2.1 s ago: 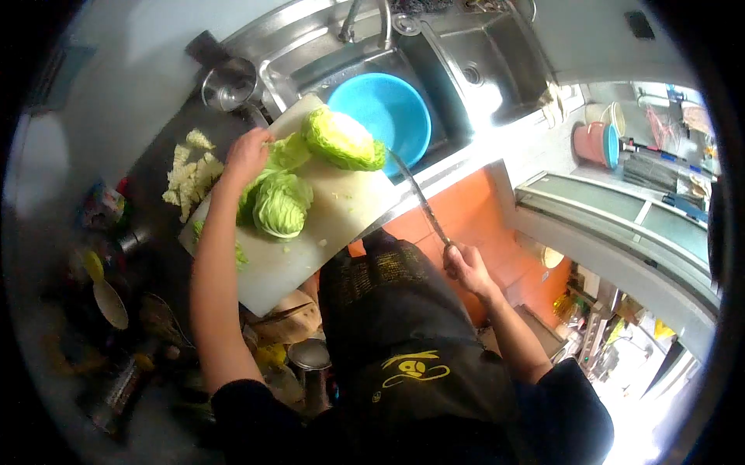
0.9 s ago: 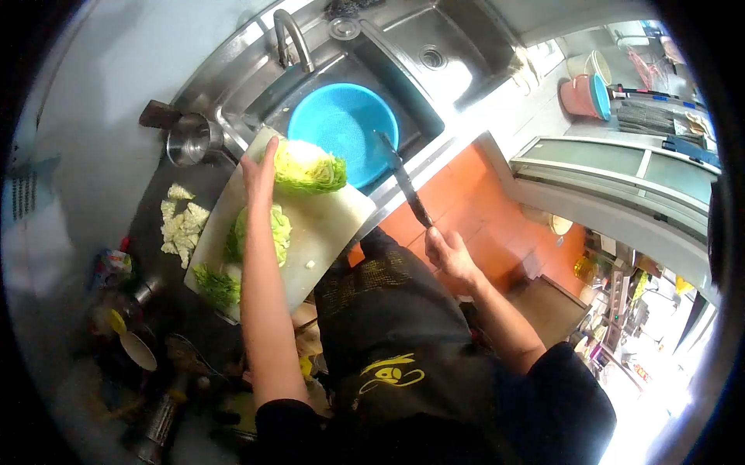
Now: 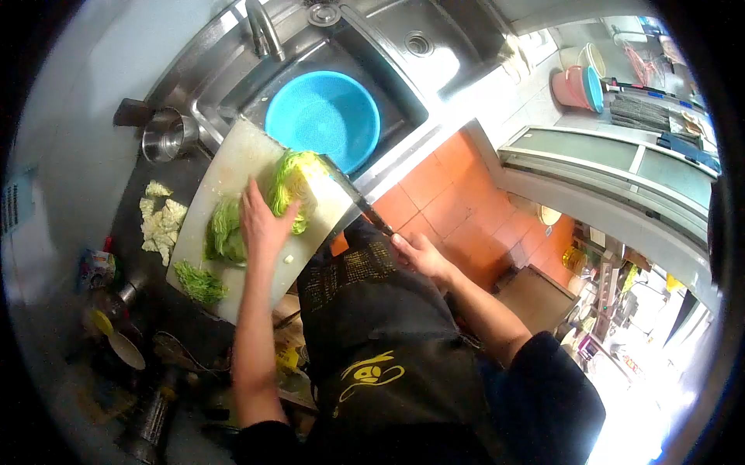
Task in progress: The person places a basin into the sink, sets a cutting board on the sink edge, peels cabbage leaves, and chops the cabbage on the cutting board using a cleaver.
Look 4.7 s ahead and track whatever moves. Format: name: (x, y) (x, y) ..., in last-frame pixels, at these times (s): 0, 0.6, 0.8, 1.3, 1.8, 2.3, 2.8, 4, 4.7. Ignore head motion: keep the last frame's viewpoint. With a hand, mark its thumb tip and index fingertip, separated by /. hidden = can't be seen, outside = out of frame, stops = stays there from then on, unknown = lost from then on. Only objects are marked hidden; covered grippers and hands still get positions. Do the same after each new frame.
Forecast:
cleaver: (359, 200) (329, 210) (329, 207) (324, 206) (307, 205) (318, 193) (304, 228) (338, 224) (399, 204)
cabbage half with a yellow cut face: (298, 186) (274, 190) (275, 190) (275, 188) (274, 183) (257, 187) (255, 187) (264, 193) (248, 203)
pale cabbage core piece: hidden hidden hidden hidden hidden hidden hidden (321, 197) (297, 192)
left hand: (290, 204)/(250, 177) (266, 202)/(253, 183) (266, 200)/(253, 179) (264, 199)/(251, 179) (260, 195)/(248, 180) (243, 194)/(239, 186) (243, 201)/(234, 193) (251, 207)/(227, 195) (300, 203)/(286, 189)
right hand: (393, 236)/(400, 255) (385, 228)/(395, 259) (382, 224)/(392, 254) (377, 224)/(389, 250) (345, 220)/(349, 243) (368, 215)/(379, 242) (354, 250)/(361, 254) (380, 246)/(390, 253) (428, 238)/(427, 256)

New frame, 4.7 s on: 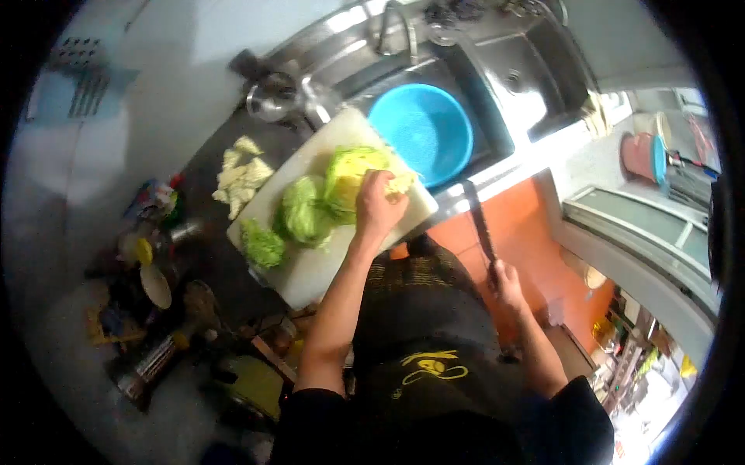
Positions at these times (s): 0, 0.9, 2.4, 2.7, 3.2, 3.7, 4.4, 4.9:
cleaver: (480, 223) (455, 210) (402, 215) (396, 217) (430, 204) (435, 195) (386, 208) (399, 204)
cabbage half with a yellow cut face: (350, 180) (355, 184) (292, 272) (300, 276) stops
round pale green cabbage half: (307, 210) (307, 210) (307, 210) (306, 209) (359, 195) (355, 204) stops
large green cabbage leaf: (281, 217) (281, 217) (281, 217) (292, 210) (314, 196) (347, 168) (286, 184) (292, 179)
left hand: (399, 195)/(391, 178) (362, 180)/(331, 136) (331, 292)/(310, 284) (315, 236)/(266, 212) (366, 224)/(342, 181) (336, 163)/(334, 151) (316, 186)/(316, 173) (279, 189)/(272, 185)
right hand: (498, 260)/(492, 278) (479, 250)/(477, 273) (442, 246)/(447, 268) (434, 257)/(438, 279) (457, 249)/(454, 270) (465, 236)/(464, 256) (425, 250)/(430, 276) (435, 249)/(438, 275)

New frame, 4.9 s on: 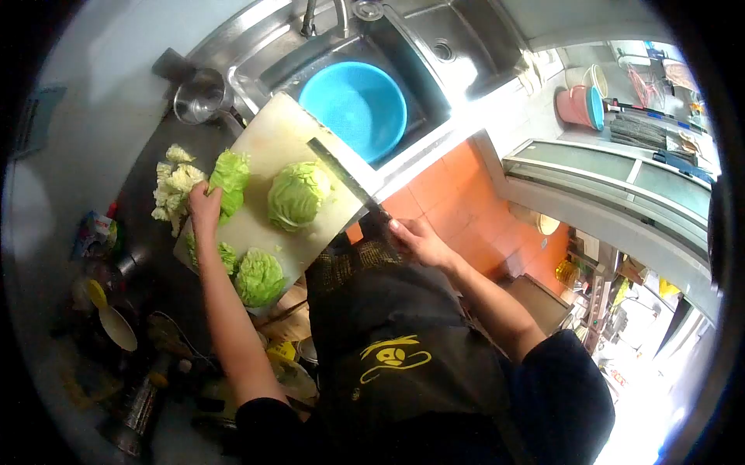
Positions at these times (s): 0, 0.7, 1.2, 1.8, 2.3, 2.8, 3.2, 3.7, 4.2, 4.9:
cleaver: (347, 180) (313, 211) (297, 198) (318, 202) (345, 169) (268, 144) (243, 171) (247, 166) stops
round pale green cabbage half: (299, 194) (301, 191) (303, 189) (299, 191) (299, 191) (299, 191) (299, 191) (299, 191) (306, 195) (259, 201)
large green cabbage leaf: (229, 180) (224, 192) (224, 192) (231, 180) (217, 226) (231, 262) (237, 259) (315, 214) (374, 191) (333, 185)
left hand: (218, 193)/(210, 190) (297, 222)/(274, 198) (297, 225)/(275, 197) (231, 197)/(203, 178) (198, 221)/(205, 205) (212, 260)/(215, 245) (230, 269)/(218, 252) (315, 221)/(287, 193) (288, 212)/(333, 175) (278, 210)/(252, 184)
right hand: (392, 220)/(400, 245) (354, 237)/(369, 254) (333, 221)/(349, 237) (365, 238)/(374, 256) (382, 204)/(391, 226) (307, 155)/(325, 141) (274, 162)/(271, 140) (325, 222)/(327, 222) (385, 191)/(381, 197) (342, 189)/(343, 191)

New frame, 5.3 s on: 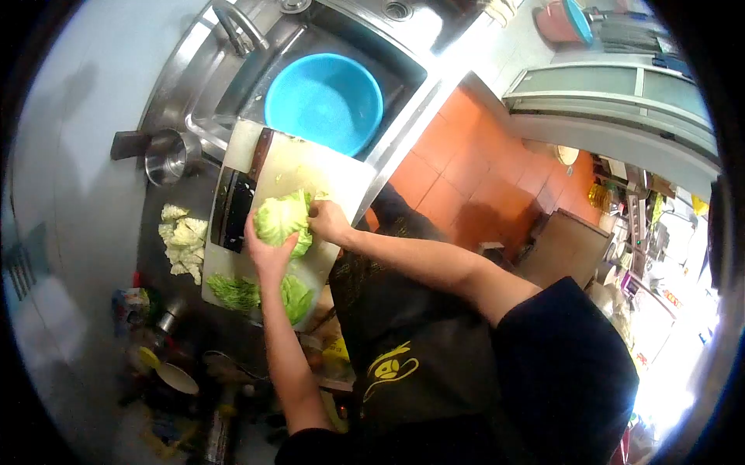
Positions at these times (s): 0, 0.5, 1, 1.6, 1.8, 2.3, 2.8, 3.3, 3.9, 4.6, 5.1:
cleaver: (236, 203) (236, 203) (236, 203) (235, 203) (235, 191) (314, 145) (322, 176) (320, 179) (315, 179) (311, 179) (320, 186)
round pale green cabbage half: (282, 222) (296, 210) (302, 207) (299, 206) (302, 206) (301, 190) (301, 197) stops
left hand: (292, 232)/(255, 208) (306, 225)/(272, 191) (314, 223)/(277, 193) (317, 219)/(273, 201) (317, 216)/(275, 199) (307, 191)/(268, 173) (307, 192)/(286, 177) (306, 193)/(286, 180) (306, 191)/(285, 180) (305, 190)/(288, 177) (307, 186)/(290, 175)
right hand: (304, 220)/(312, 216) (314, 224)/(309, 225) (337, 204)/(336, 205) (260, 169)/(258, 162) (279, 164)/(271, 155) (358, 179)/(364, 171) (374, 197)/(386, 199) (370, 189)/(383, 198) (366, 190)/(381, 197) (359, 189)/(375, 197) (373, 197)/(387, 204)

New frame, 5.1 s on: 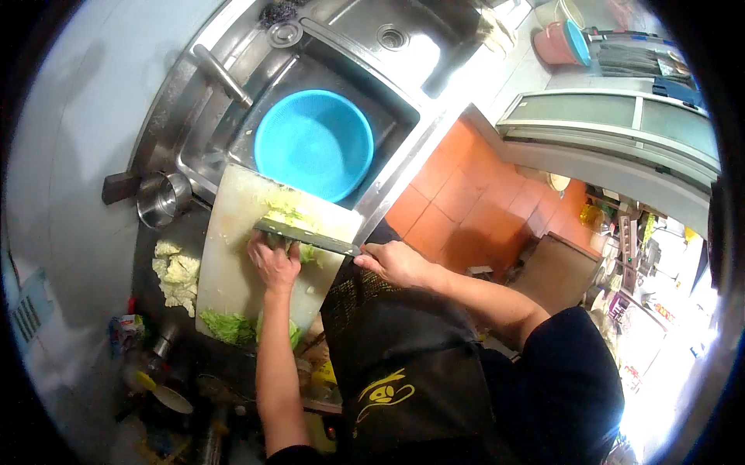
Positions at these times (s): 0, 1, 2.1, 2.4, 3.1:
cleaver: (309, 238) (297, 222) (300, 235) (290, 220) (307, 242)
right hand: (358, 259)/(372, 261) (338, 243)/(352, 248) (347, 256)/(361, 259) (333, 240)/(345, 246) (359, 265)/(368, 265)

